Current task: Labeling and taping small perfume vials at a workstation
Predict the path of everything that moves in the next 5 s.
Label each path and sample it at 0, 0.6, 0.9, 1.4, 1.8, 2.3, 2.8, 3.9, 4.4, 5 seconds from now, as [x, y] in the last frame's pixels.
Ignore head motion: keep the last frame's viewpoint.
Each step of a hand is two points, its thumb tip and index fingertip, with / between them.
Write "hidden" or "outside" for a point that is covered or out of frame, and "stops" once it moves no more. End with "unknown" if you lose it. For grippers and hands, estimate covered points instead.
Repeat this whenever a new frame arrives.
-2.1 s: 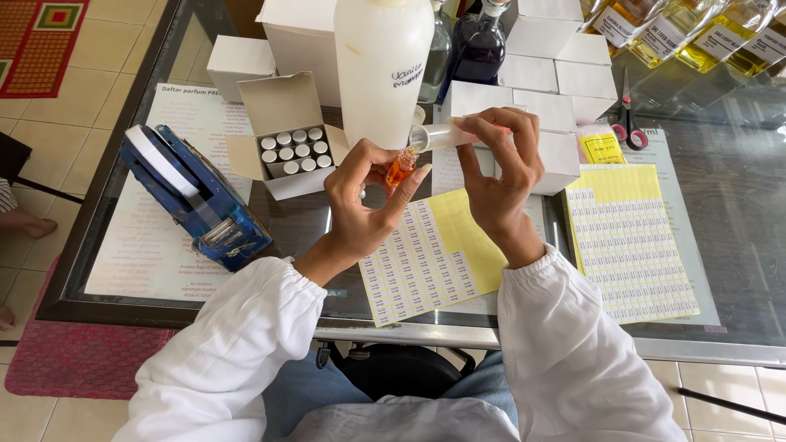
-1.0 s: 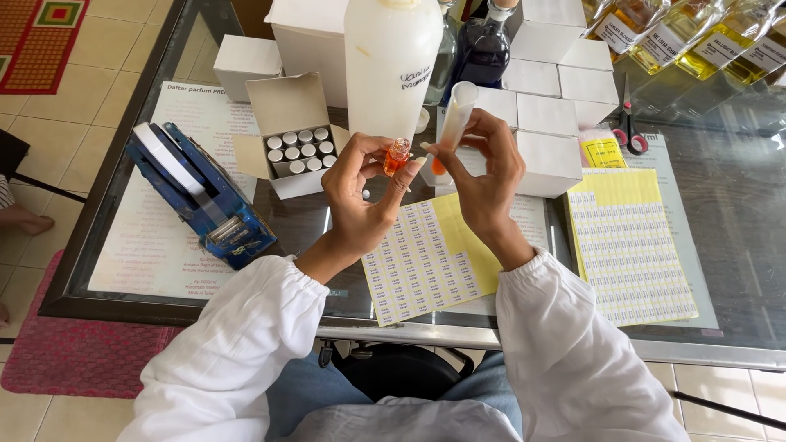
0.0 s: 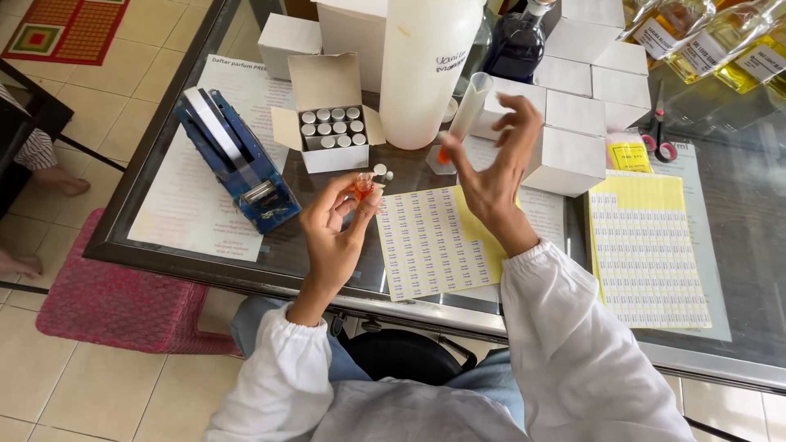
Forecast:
small glass vial of orange perfume: [364, 188] [370, 196] [370, 198] [377, 206] [377, 210] [377, 214] [396, 205] [416, 186] [416, 181] [346, 119]
white roller-ball plug: [388, 176] [388, 176] [388, 181] [393, 200] [393, 202] [393, 206] [406, 200] hidden hidden [347, 101]
silver vial cap: [379, 171] [379, 171] [379, 171] [379, 171] [379, 171] [379, 171] [379, 171] [379, 171] [379, 171] [411, 161]
left hand: [379, 195]/[373, 175] [384, 204]/[374, 185] [387, 207]/[375, 187] [392, 211]/[384, 194] [392, 213]/[385, 202] [395, 216]/[385, 205] [403, 210]/[407, 192] [432, 184]/[438, 182] [437, 178]/[438, 177] [359, 124]/[362, 97]
right hand: [445, 138]/[500, 103] [388, 185]/[387, 169] [396, 182]/[394, 174] [398, 199]/[396, 193] [398, 202]/[397, 197] [398, 205]/[399, 200] [424, 174]/[394, 222] [427, 197]/[408, 203] [433, 182]/[403, 202] [391, 192]/[371, 171]

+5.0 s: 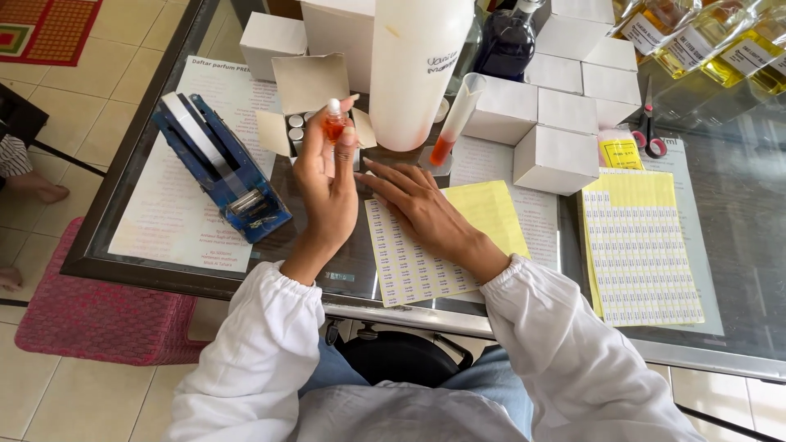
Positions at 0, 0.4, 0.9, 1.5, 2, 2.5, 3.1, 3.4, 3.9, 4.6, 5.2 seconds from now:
small glass vial of orange perfume: [333, 125] [386, 148] [409, 165] [428, 168] [425, 167] [429, 163] [431, 167] [430, 160] [434, 171] stops
white roller-ball plug: [333, 107] [406, 144] hidden hidden hidden hidden hidden hidden hidden hidden hidden
silver vial cap: [402, 167] [426, 159] [433, 162] [451, 166] [440, 172] [452, 164] [454, 168] [452, 159] [453, 173] stops
left hand: [347, 131]/[349, 102] [395, 151]/[395, 132] [420, 169]/[422, 149] [432, 163]/[443, 165] [420, 157]/[426, 177] [440, 170]/[444, 144] [440, 173]/[445, 151] [438, 167]/[441, 141] [441, 175]/[445, 152] stops
right hand: [382, 197]/[360, 176] [426, 173]/[425, 156] [441, 167]/[435, 155] [456, 164]/[449, 156] [443, 176]/[446, 162] [456, 160]/[454, 153] [478, 159]/[461, 164] [459, 165]/[464, 144] [464, 161]/[457, 169] [458, 166]/[463, 158] [456, 168]/[454, 160]

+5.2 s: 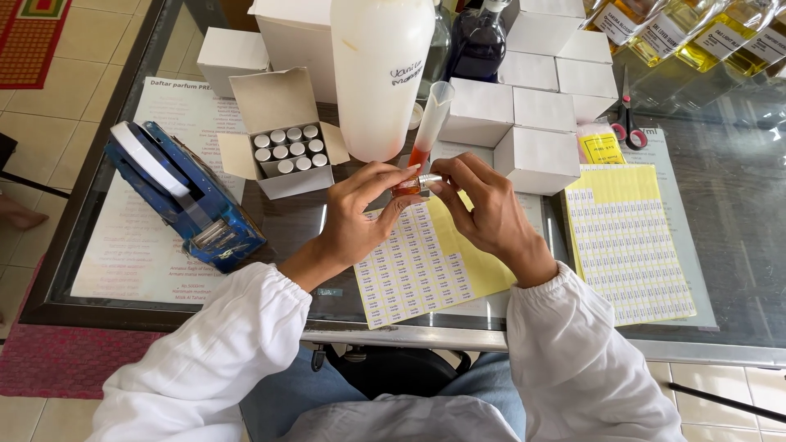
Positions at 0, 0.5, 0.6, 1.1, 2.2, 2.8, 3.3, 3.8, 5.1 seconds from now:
small glass vial of orange perfume: [407, 188] [405, 191] [405, 191] [410, 196] [402, 198] [412, 218] [415, 221] [399, 195] [394, 195]
silver vial cap: [429, 184] [425, 187] [424, 188] [426, 192] [419, 191] [427, 213] [420, 200] [413, 188] [409, 187]
left hand: [418, 191]/[416, 167] [418, 193]/[418, 172] [417, 195]/[418, 175] [414, 197]/[420, 179] [422, 203]/[422, 195] [424, 226]/[427, 239] [422, 233]/[429, 228] [407, 203]/[406, 212] [415, 251]/[396, 206]
right hand: [431, 182]/[428, 173] [430, 179]/[423, 181] [430, 180]/[421, 184] [438, 180]/[439, 201] [425, 185]/[426, 195] [427, 204]/[439, 212] [422, 195]/[448, 226] [442, 175]/[460, 189] [437, 223]/[447, 201]

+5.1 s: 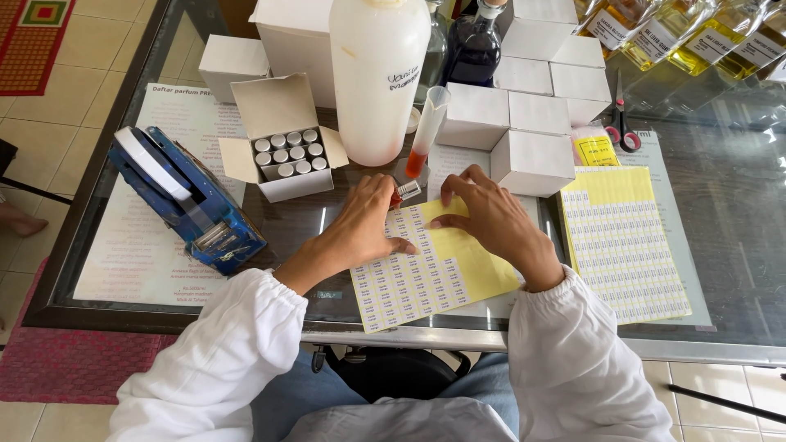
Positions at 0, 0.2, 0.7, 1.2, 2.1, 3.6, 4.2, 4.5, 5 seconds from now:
small glass vial of orange perfume: [394, 198] [396, 196] [412, 220] [417, 233] [416, 233] [403, 211] stops
silver vial cap: [409, 189] [411, 189] [429, 217] [436, 235] [435, 234] [411, 191] stops
partly used yellow label sheet: [430, 260] [432, 260] [416, 255] [415, 252] [415, 253] [423, 293] stops
small white label sticker: hidden hidden hidden hidden [447, 255] [430, 194] [430, 194] [427, 194] [415, 199]
left hand: [415, 252]/[397, 208] [416, 252]/[398, 206] [424, 264]/[417, 228] [432, 284]/[421, 247] [432, 282]/[420, 248] [397, 179]/[424, 205] [406, 186]/[426, 205] [401, 184]/[423, 205] [403, 181]/[419, 211]
right hand: [436, 225]/[446, 203] [439, 223]/[441, 195] [463, 246]/[462, 245] [460, 244]/[462, 246] [452, 252]/[459, 249] [419, 187]/[422, 190] [419, 188]/[420, 191] [418, 190]/[419, 192] [409, 196]/[416, 170]

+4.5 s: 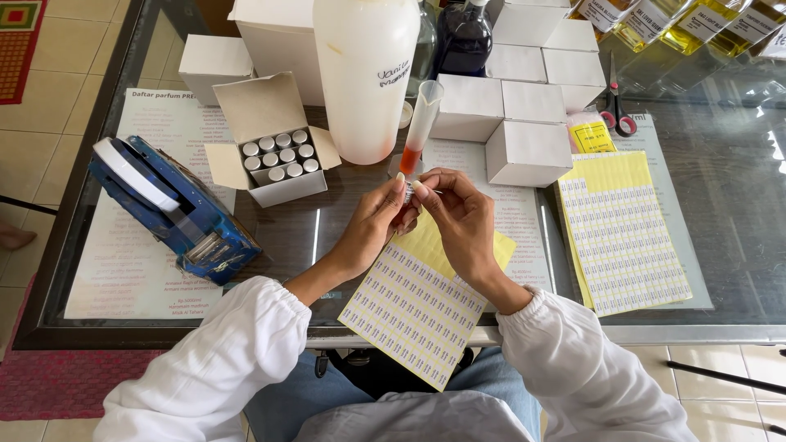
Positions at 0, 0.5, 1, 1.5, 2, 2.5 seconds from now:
small glass vial of orange perfume: [403, 214] [403, 215] [403, 219] [396, 229] [392, 226] [360, 197]
silver vial cap: [410, 192] [412, 194] [417, 198] [415, 213] [411, 209] [362, 171]
partly used yellow label sheet: [426, 295] [426, 295] [426, 295] [426, 295] [426, 295] [431, 276]
small white label sticker: [424, 192] [412, 198] [414, 204] [415, 214] [411, 210] [362, 173]
left hand: [397, 182]/[420, 203] [399, 180]/[416, 209] [406, 187]/[416, 220] [412, 194]/[415, 234] [405, 190]/[413, 228] [347, 165]/[373, 197]
right hand: [415, 188]/[416, 190] [406, 195]/[412, 168] [406, 209]/[411, 183] [410, 226]/[416, 202] [423, 219]/[417, 190] [402, 305]/[411, 240]

